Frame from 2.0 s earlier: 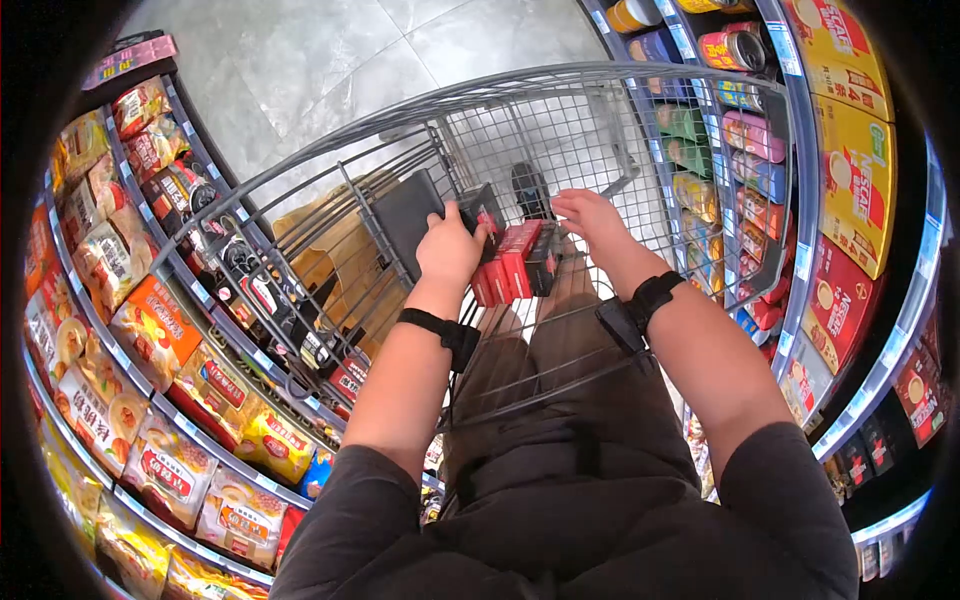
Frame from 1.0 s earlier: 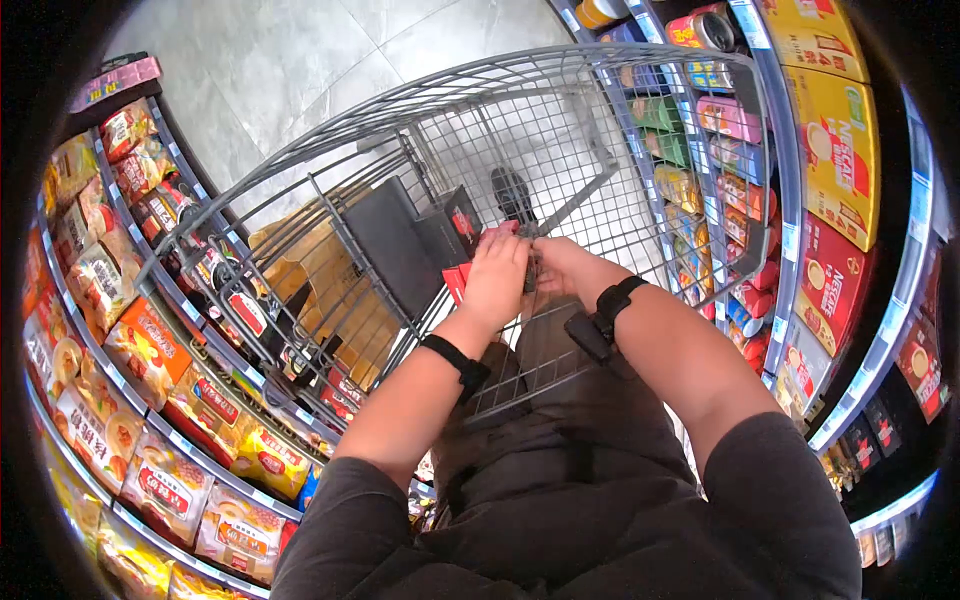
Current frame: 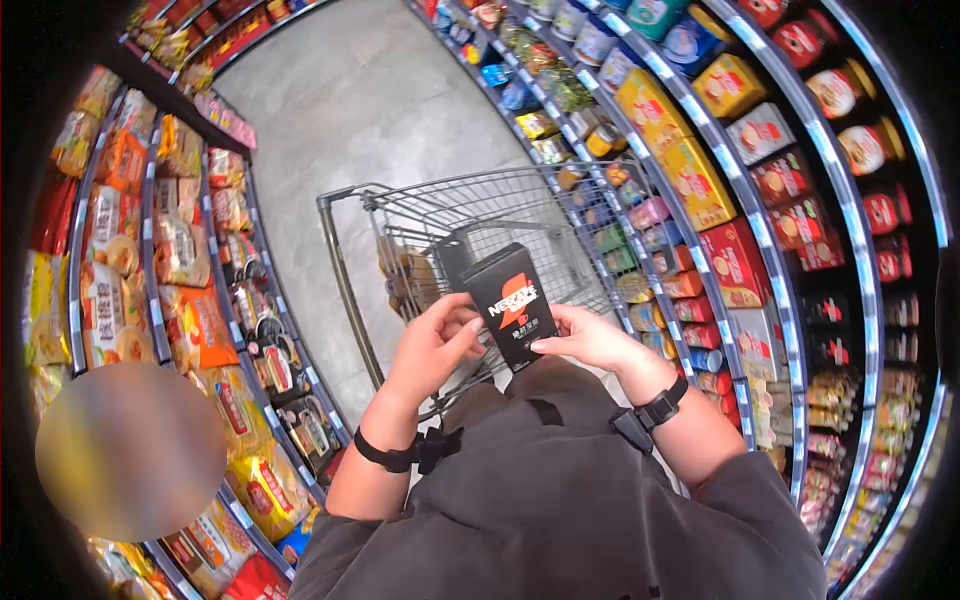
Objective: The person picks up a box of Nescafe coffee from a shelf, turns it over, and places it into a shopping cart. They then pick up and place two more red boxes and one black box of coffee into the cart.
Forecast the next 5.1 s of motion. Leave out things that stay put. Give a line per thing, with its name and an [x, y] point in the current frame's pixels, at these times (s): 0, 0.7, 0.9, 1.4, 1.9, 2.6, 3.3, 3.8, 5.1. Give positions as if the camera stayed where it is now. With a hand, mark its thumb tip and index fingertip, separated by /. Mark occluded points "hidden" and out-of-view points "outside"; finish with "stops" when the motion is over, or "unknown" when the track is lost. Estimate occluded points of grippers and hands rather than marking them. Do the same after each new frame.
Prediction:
black Nescafe coffee box: [511, 306] [688, 361] [744, 374] [814, 391] [834, 355] [818, 324] stops
left hand: [477, 325]/[475, 303] [662, 378]/[662, 349] [722, 382]/[723, 355] [804, 386]/[805, 379] [831, 342]/[838, 331] [816, 313]/[812, 307] [813, 308]/[812, 299] [780, 307]/[780, 290] [423, 384]/[416, 366]
right hand: [535, 350]/[520, 323] [693, 401]/[697, 367] [729, 425]/[742, 382] [789, 432]/[808, 404] [818, 384]/[830, 359] [810, 348]/[817, 332] [820, 356]/[821, 340] [807, 404]/[802, 388] [647, 384]/[630, 370]

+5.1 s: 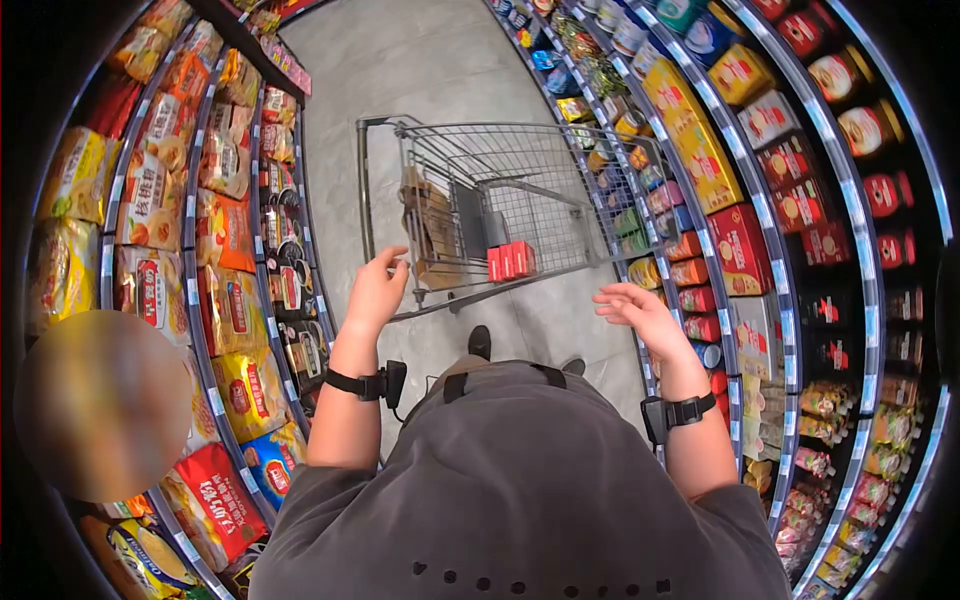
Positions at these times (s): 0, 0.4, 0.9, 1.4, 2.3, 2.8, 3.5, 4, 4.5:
red Nescafe coffee box: [521, 258] [521, 258] [521, 258] [526, 247] [534, 247] [540, 246] [498, 238] [520, 263] [652, 289]
left hand: [405, 263]/[404, 250] [397, 258]/[399, 245] [486, 228]/[485, 221] [516, 245]/[511, 247] [541, 252]/[524, 252] [539, 254]/[526, 245] [476, 211]/[476, 210] [470, 240]/[486, 227] [636, 271]/[631, 244]
right hand: [616, 302]/[602, 290] [573, 275]/[563, 266] [581, 215]/[571, 217] [529, 234]/[527, 243] [540, 241]/[533, 239] [537, 248]/[534, 241] [534, 248]/[525, 238] [561, 286]/[554, 279] [665, 343]/[669, 331]

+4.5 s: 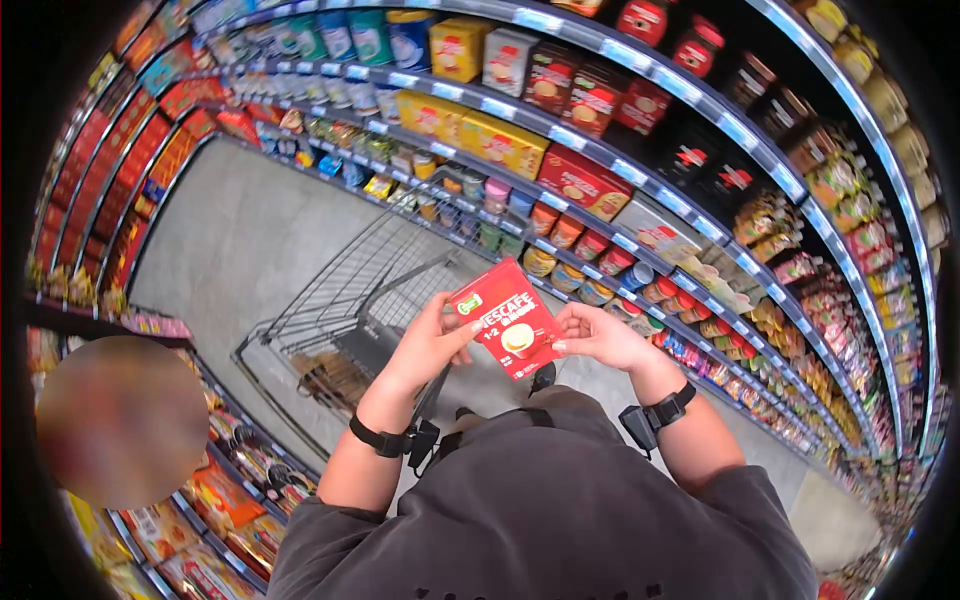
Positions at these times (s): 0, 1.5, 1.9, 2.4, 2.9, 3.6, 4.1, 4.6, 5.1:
red Nescafe coffee box: [510, 318] [651, 137] [647, 123] [646, 126] [644, 125] stops
left hand: [479, 326]/[464, 301] [635, 152]/[632, 111] [630, 148]/[623, 108] [627, 151]/[621, 112] [632, 155]/[616, 126] [642, 141]/[629, 129] stops
right hand: [557, 349]/[554, 334] [648, 157]/[656, 149] [647, 143]/[662, 138] [644, 156]/[662, 140] [643, 149]/[657, 135] [644, 145]/[653, 136] [644, 138]/[650, 129] [693, 154]/[671, 141] [868, 256]/[856, 240]

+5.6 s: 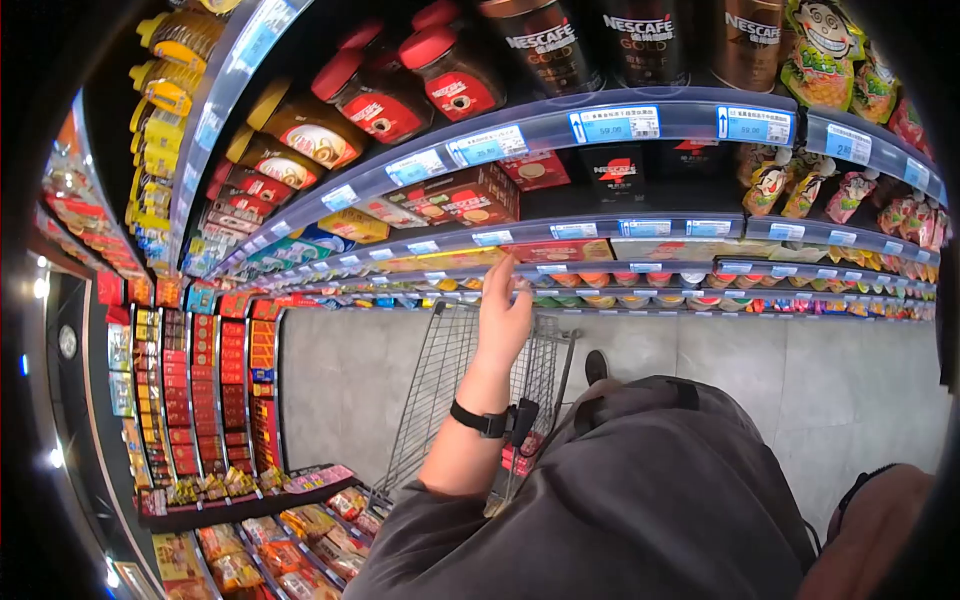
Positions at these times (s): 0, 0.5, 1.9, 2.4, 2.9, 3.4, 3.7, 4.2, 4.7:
left hand: [522, 289]/[512, 255] [467, 412]/[446, 391] [405, 559]/[389, 552] [414, 576]/[399, 569] [412, 571]/[396, 563] [419, 545]/[399, 535] [429, 519]/[406, 508] [449, 517]/[424, 508] [457, 512]/[449, 505]
right hand: [916, 461]/[874, 507] [871, 440]/[823, 509] outside outside outside outside outside [526, 592]/[553, 585] [476, 460]/[498, 462]

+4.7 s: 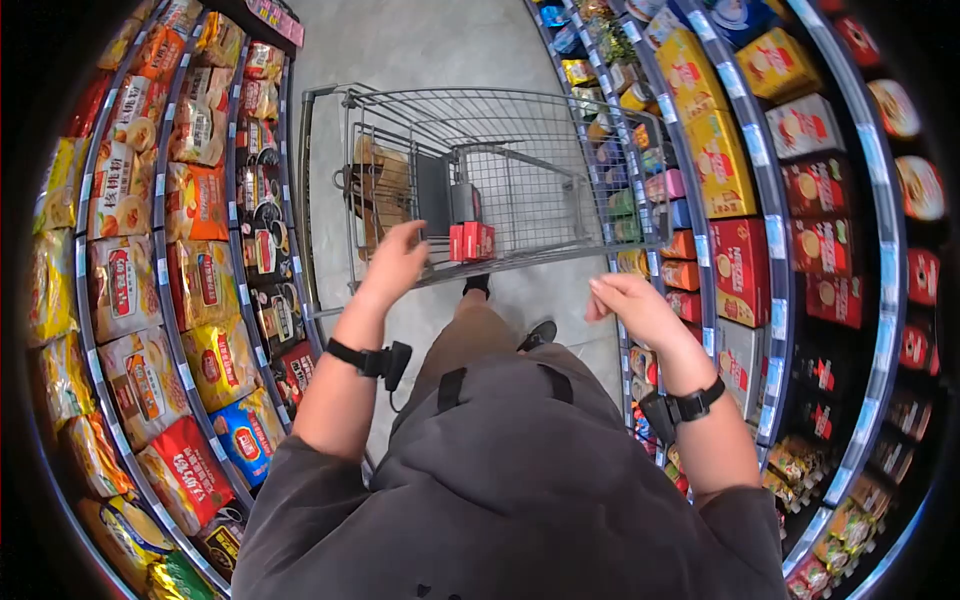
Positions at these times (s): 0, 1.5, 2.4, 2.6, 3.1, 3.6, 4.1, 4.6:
red Nescafe coffee box: [475, 240] [493, 225] [604, 233] [662, 292] [741, 415] [817, 391] [834, 352] [838, 330]
left hand: [423, 242]/[419, 221] [501, 240]/[504, 249] [588, 234]/[586, 216] [654, 278]/[647, 264] [741, 410]/[745, 385] [818, 372]/[835, 355] [826, 332]/[842, 309] [820, 334]/[835, 286]
right hand: [590, 286]/[593, 313] [502, 223]/[503, 225] [637, 246]/[626, 234] [710, 314]/[693, 294] [739, 445]/[730, 412] [801, 411]/[809, 390] [824, 367]/[831, 359] [821, 355]/[834, 342]

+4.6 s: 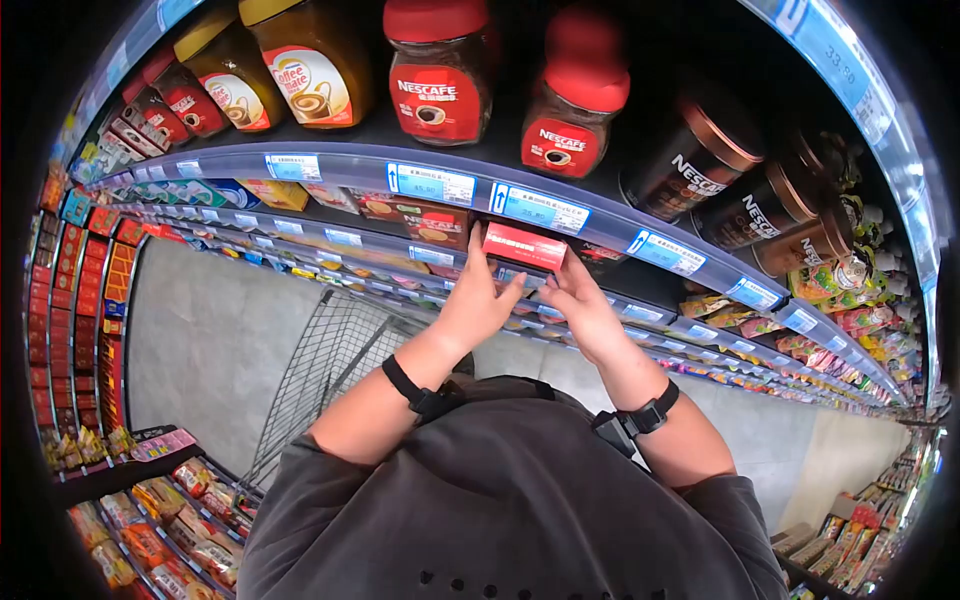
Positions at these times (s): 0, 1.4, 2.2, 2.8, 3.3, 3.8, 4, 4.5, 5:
red Nescafe coffee box: [523, 250] [508, 230] [505, 233] [507, 219] stops
left hand: [522, 277]/[480, 222] [514, 294]/[486, 229] [510, 290]/[515, 256] [509, 285]/[517, 260] [393, 400]/[394, 385] [358, 511]/[354, 501] [345, 530]/[341, 520] [321, 567]/[316, 557] [332, 519]/[330, 510]
right hand: [541, 293]/[556, 235] [527, 276]/[544, 227] [525, 264]/[542, 226] [554, 308]/[543, 285] [627, 379]/[610, 363] [557, 419]/[538, 410] [519, 431]/[502, 424] [355, 495]/[350, 491] [333, 476]/[333, 474]

